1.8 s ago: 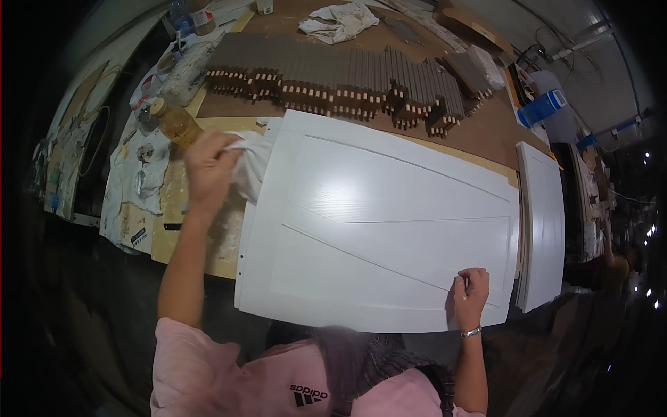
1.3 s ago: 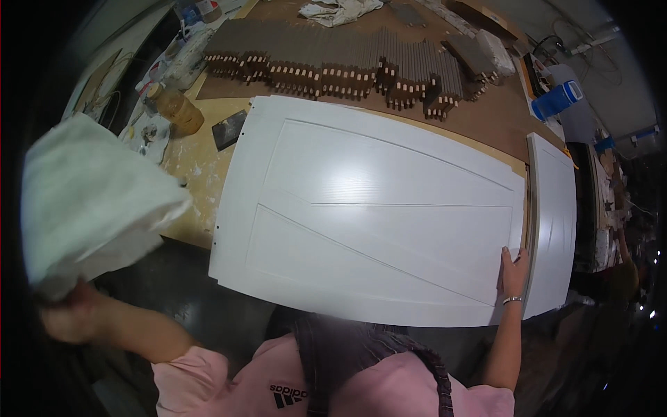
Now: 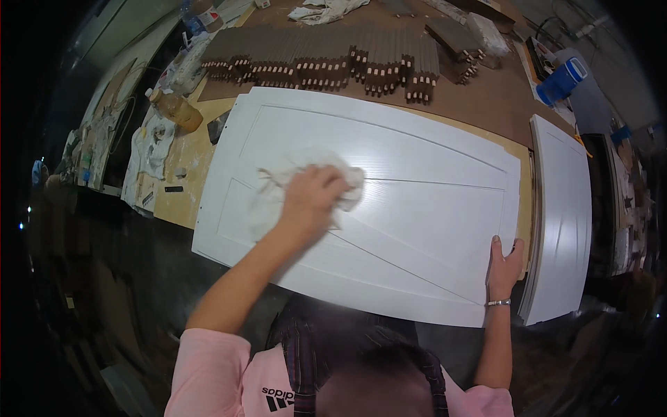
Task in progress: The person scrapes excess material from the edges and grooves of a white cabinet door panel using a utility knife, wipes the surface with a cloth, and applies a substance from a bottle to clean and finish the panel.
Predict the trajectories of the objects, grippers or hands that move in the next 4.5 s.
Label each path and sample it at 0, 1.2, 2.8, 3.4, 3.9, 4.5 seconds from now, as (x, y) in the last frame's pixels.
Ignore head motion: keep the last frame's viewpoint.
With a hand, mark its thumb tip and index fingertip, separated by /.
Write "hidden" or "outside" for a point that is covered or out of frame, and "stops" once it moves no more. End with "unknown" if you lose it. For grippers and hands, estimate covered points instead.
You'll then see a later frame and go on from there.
white wiping cloth: (302, 193) (230, 249) (398, 286) (398, 280) (390, 278) hidden
small grey scraper: (180, 172) (180, 172) (180, 172) (240, 248) (215, 236) (217, 241)
left hand: (334, 197)/(344, 188) (231, 245)/(240, 230) (171, 195)/(171, 187) (235, 250)/(233, 236) (217, 242)/(213, 230) (211, 240)/(215, 236)
right hand: (497, 237)/(511, 238) (498, 237)/(512, 238) (421, 278)/(419, 251) (411, 273)/(412, 248) (405, 272)/(408, 247) unknown

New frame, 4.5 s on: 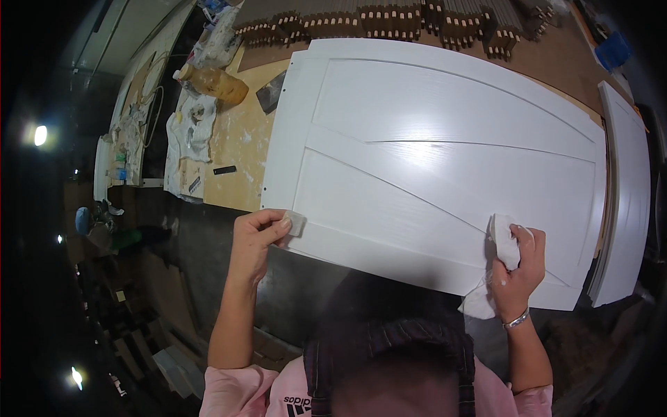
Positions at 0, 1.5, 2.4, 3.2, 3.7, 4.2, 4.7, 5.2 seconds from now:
white wiping cloth: hidden (247, 160) (209, 170) (232, 184) (232, 189) (229, 194) (227, 196) (223, 184)
small grey scraper: (295, 223) (210, 140) (215, 159) (214, 157) (217, 160) stops
utility knife blade: hidden hidden (220, 142) (239, 167) (240, 170) (237, 171) (235, 173) (234, 160)
left hand: (288, 223)/(292, 216) (203, 146)/(209, 144) (205, 166)/(205, 157) (209, 162)/(204, 151) (208, 161)/(210, 156) (199, 166)/(206, 158) (206, 173)/(203, 160) (207, 168)/(207, 157)

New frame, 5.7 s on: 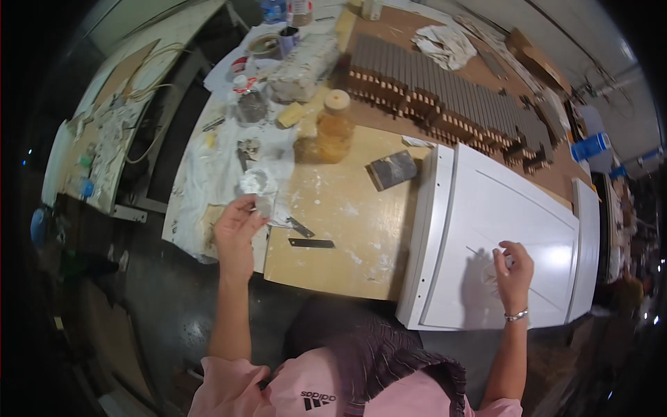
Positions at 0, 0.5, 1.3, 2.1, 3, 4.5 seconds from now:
small grey scraper: (262, 206) (230, 201) (241, 205) (254, 201) hidden (224, 222)
small tub of white putty: (256, 186) (256, 186) (249, 202) (261, 198) (268, 202) (252, 178)
left hand: (257, 214)/(256, 198) (230, 213)/(221, 198) (239, 220)/(233, 210) (250, 213)/(246, 198) (262, 219)/(267, 212) (217, 227)/(217, 222)
right hand: (497, 252)/(503, 244) (272, 205)/(268, 174) (267, 207)/(252, 184) (281, 201)/(268, 183) (280, 203)/(274, 189) (267, 193)/(261, 166)

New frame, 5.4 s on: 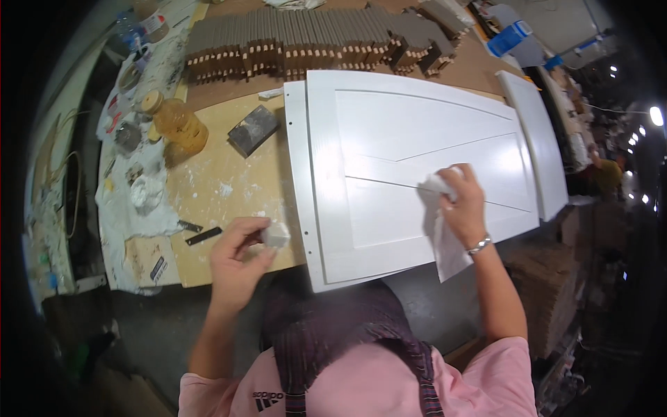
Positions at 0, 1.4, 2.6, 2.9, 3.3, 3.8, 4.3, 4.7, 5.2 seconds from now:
white wiping cloth: (445, 219) (472, 241) (470, 253) (443, 291) (455, 289) (356, 294) (337, 268) (321, 96) (353, 198)
small grey scraper: (275, 235) (296, 99) (320, 274) (365, 271) (389, 272) (432, 226) (424, 235) (429, 236) (431, 234)
left hand: (270, 251)/(266, 223) (301, 102)/(288, 92) (322, 288)/(312, 268) (364, 293)/(352, 264) (385, 293)/(378, 263) (328, 304)/(336, 280) (305, 254)/(330, 240) (297, 110)/(313, 95) (323, 218)/(336, 193)
right hand: (444, 194)/(441, 174) (430, 256)/(434, 243) (432, 252)/(436, 238) (383, 302)/(372, 254) (395, 289)/(382, 254) (430, 237)/(434, 218) (423, 241)/(427, 226) (426, 243)/(431, 227) (428, 239)/(433, 224)

